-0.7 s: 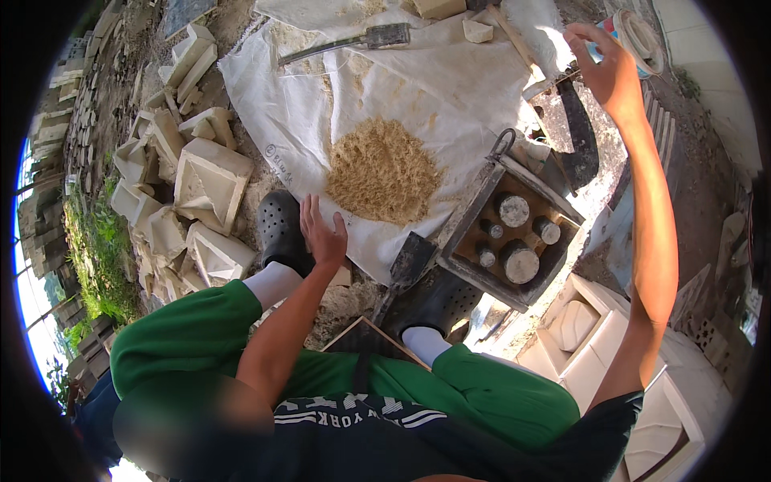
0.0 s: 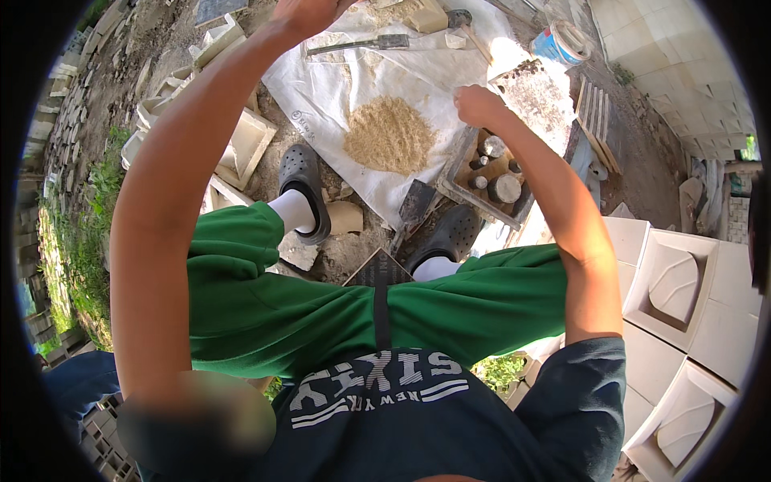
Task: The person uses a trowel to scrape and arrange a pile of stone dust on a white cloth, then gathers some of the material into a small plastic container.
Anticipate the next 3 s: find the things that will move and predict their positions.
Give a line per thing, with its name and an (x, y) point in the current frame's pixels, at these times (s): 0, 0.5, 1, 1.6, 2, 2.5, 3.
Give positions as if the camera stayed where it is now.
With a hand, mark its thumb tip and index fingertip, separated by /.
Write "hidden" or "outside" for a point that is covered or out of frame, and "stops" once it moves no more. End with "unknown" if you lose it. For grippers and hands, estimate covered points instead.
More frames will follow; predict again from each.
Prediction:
metal trowel with rectangular blade: (413, 211) (415, 213) (423, 203) (480, 184) (488, 172) (540, 176) (402, 179)
left hand: outside/(334, 2) (385, 16)/(365, 16) (359, 170)/(350, 167) (433, 177)/(436, 176) (416, 230)/(412, 227) (434, 176)/(431, 172) (393, 151)/(404, 176)
right hand: (460, 110)/(461, 109) (392, 236)/(406, 236) (407, 213)/(416, 214) (476, 219)/(479, 222) (495, 188)/(485, 195) (524, 213)/(536, 204) (397, 214)/(409, 203)

